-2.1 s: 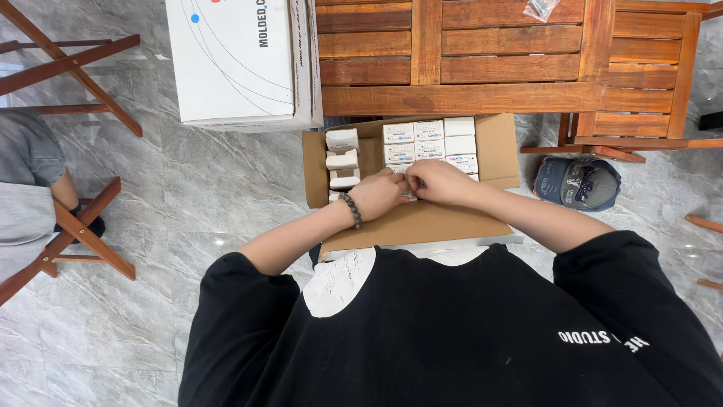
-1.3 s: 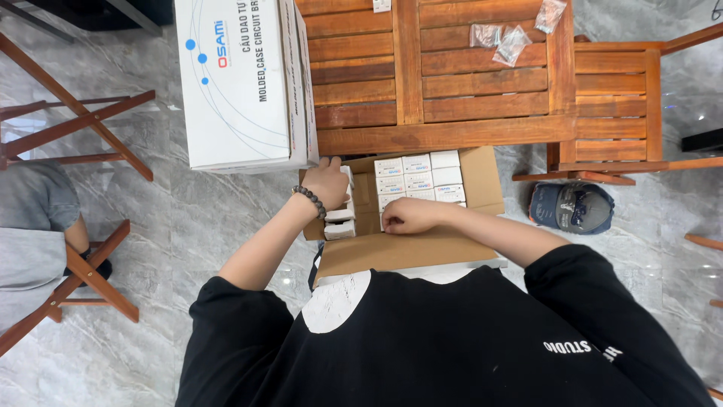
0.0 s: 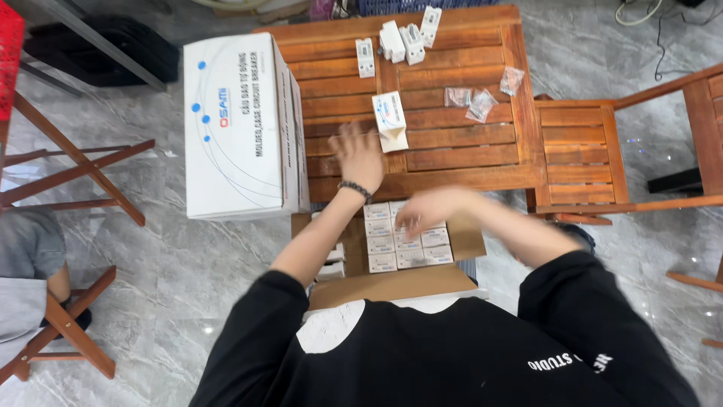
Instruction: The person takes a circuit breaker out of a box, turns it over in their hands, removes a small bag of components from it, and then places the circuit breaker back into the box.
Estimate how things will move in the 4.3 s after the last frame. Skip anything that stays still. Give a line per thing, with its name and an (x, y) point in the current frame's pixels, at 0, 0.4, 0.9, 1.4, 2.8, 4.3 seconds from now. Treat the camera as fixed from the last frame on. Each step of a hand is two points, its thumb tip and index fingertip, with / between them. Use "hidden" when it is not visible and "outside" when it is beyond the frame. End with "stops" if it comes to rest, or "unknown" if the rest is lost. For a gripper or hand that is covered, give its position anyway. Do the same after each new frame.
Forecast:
white circuit breaker: (412, 43) (412, 43) (419, 46) (419, 103) (425, 210) (393, 205)
left hand: (378, 150)/(374, 131) (380, 175)/(349, 148) (383, 178)/(352, 142) (388, 164)/(369, 144) (417, 212)/(415, 177) (373, 185)/(398, 171)
right hand: (408, 235)/(397, 229) (403, 67)/(422, 47) (417, 59)/(429, 55) (433, 116)/(443, 82) (469, 163)/(435, 194) (397, 208)/(410, 170)

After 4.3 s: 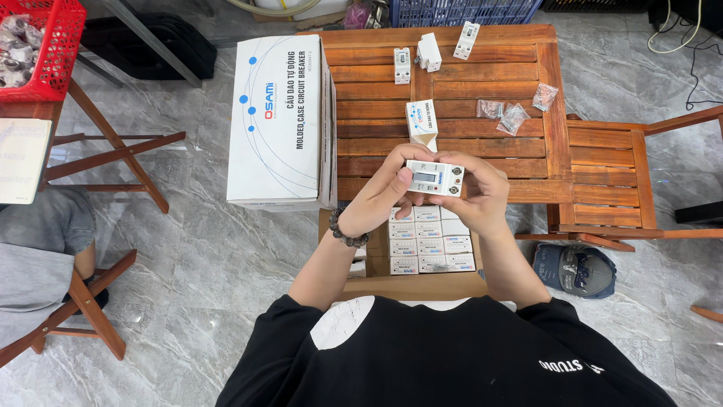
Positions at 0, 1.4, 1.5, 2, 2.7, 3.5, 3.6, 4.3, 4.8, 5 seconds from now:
white circuit breaker: (434, 177) (444, 187) (441, 188) (432, 189) (427, 190) (420, 190) (420, 189) (438, 186) (427, 183) (424, 185)
left hand: (407, 168)/(431, 159) (431, 206)/(428, 165) (429, 207)/(424, 164) (424, 209)/(412, 167) (427, 210)/(420, 174) (431, 210)/(431, 189) (432, 209)/(429, 183) (427, 209)/(419, 162) (417, 204)/(407, 162) (419, 206)/(400, 159)
right hand: (425, 197)/(441, 160) (445, 208)/(462, 165) (444, 208)/(460, 167) (437, 206)/(449, 169) (428, 205)/(438, 163) (430, 206)/(441, 171) (432, 205)/(443, 169) (455, 207)/(466, 165) (430, 202)/(440, 167) (422, 200)/(429, 166)

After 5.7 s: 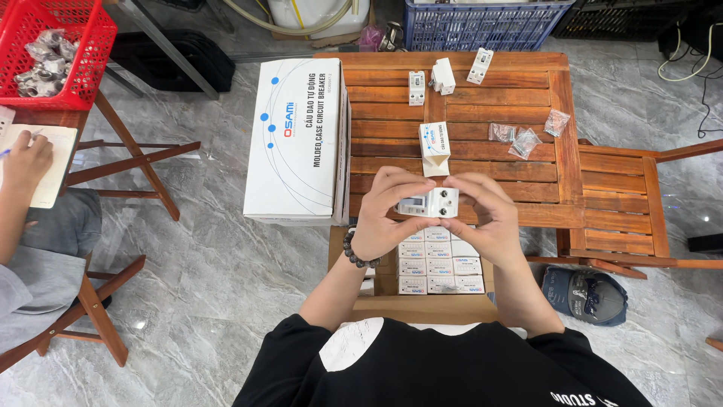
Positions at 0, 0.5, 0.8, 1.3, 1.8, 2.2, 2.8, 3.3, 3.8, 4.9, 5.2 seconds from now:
small white OSAMI box: (435, 145) (435, 145) (435, 145) (433, 136) (432, 138) (433, 181) (430, 194) (423, 183) (421, 187) (424, 193) (427, 192)
white circuit breaker: (427, 202) (443, 186) (435, 177) (433, 176) (435, 176) (429, 160) (451, 165) (430, 156) (409, 158) (418, 177) (421, 176)
left hand: (439, 223)/(432, 186) (429, 206)/(423, 167) (423, 198)/(413, 166) (422, 198)/(412, 163) (424, 199)/(413, 162) (421, 179)/(407, 148) (441, 172)/(433, 155) (426, 162)/(414, 144) (408, 163)/(396, 145) (413, 188)/(421, 179) (423, 197)/(426, 173)
right hand: (437, 218)/(448, 180) (463, 204)/(470, 167) (458, 140)/(457, 133) (431, 161)/(431, 147) (428, 158)/(432, 142) (431, 164)/(437, 151) (430, 178)/(431, 173) (433, 174)/(432, 169) (421, 191)/(427, 170) (421, 193)/(429, 171) (427, 189)/(433, 169)

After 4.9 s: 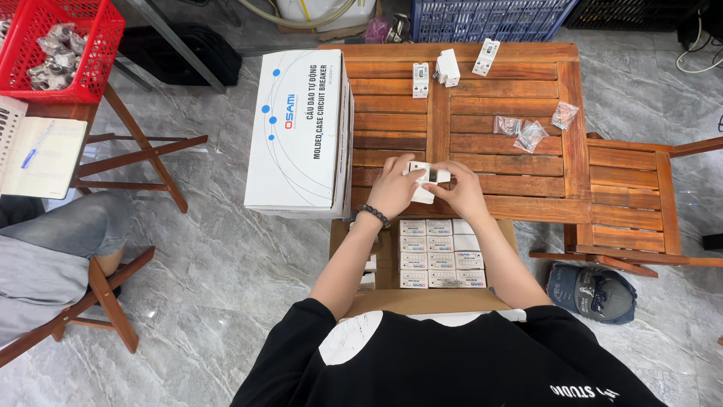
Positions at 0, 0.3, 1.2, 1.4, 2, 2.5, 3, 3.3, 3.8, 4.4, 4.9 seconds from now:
small white OSAMI box: (426, 189) (428, 188) (435, 177) stops
small clear bag of screws: (508, 125) (508, 125) (508, 125) (508, 125) (501, 134) (498, 135) (497, 136) (502, 142) (478, 170) (444, 218) (439, 212)
left hand: (415, 184)/(423, 174) (425, 193)/(428, 169) (404, 205)/(397, 185) (406, 205)/(397, 186) (411, 208)/(398, 183) (410, 209)/(398, 184) (410, 208)/(398, 183) (409, 204)/(398, 183) (443, 182)/(454, 164) (437, 202)/(447, 205) (429, 201)/(436, 204)
right hand: (423, 189)/(431, 167) (429, 185)/(435, 164) (475, 150)/(485, 128) (474, 150)/(485, 131) (482, 154)/(491, 131) (483, 155)/(488, 133) (486, 153)/(488, 135) (502, 141)/(502, 128) (489, 153)/(493, 143) (459, 182)/(455, 164) (459, 185)/(467, 136)

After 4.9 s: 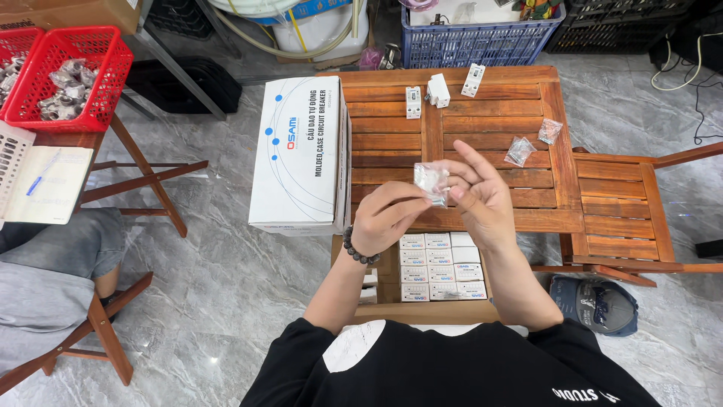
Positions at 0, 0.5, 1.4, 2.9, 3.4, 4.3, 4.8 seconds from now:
left hand: (424, 201)/(432, 203) (431, 205)/(435, 201) (423, 195)/(421, 192) (425, 194)/(425, 191) (422, 192)/(426, 185) (426, 192)/(428, 187) (423, 185)/(424, 185)
right hand: (452, 187)/(457, 142) (444, 192)/(437, 187) (449, 193)/(434, 188) (447, 191)/(438, 184) (448, 192)/(440, 183) (438, 196)/(448, 179) (432, 189)/(440, 167)

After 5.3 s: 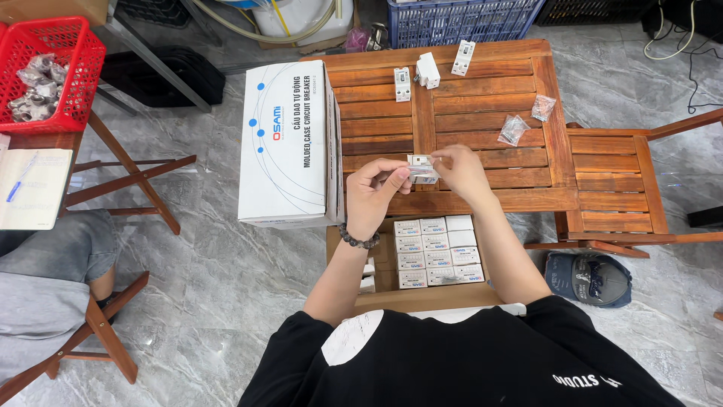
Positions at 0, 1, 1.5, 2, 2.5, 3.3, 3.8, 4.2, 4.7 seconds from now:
small white OSAMI box: (423, 165) (438, 170) (437, 169) (423, 169) stops
left hand: (406, 169)/(409, 164) (432, 163)/(436, 161) (431, 158)/(429, 155) (388, 166)/(383, 150) (407, 184)/(416, 152) (413, 154)/(413, 150) (413, 152)/(411, 152) (413, 151)/(412, 152) (412, 149)/(411, 146)
right hand: (433, 160)/(431, 155) (434, 179)/(437, 157) (432, 181)/(439, 153) (439, 170)/(450, 149) (440, 187)/(429, 164) (428, 160)/(431, 148) (428, 155)/(430, 149) stops

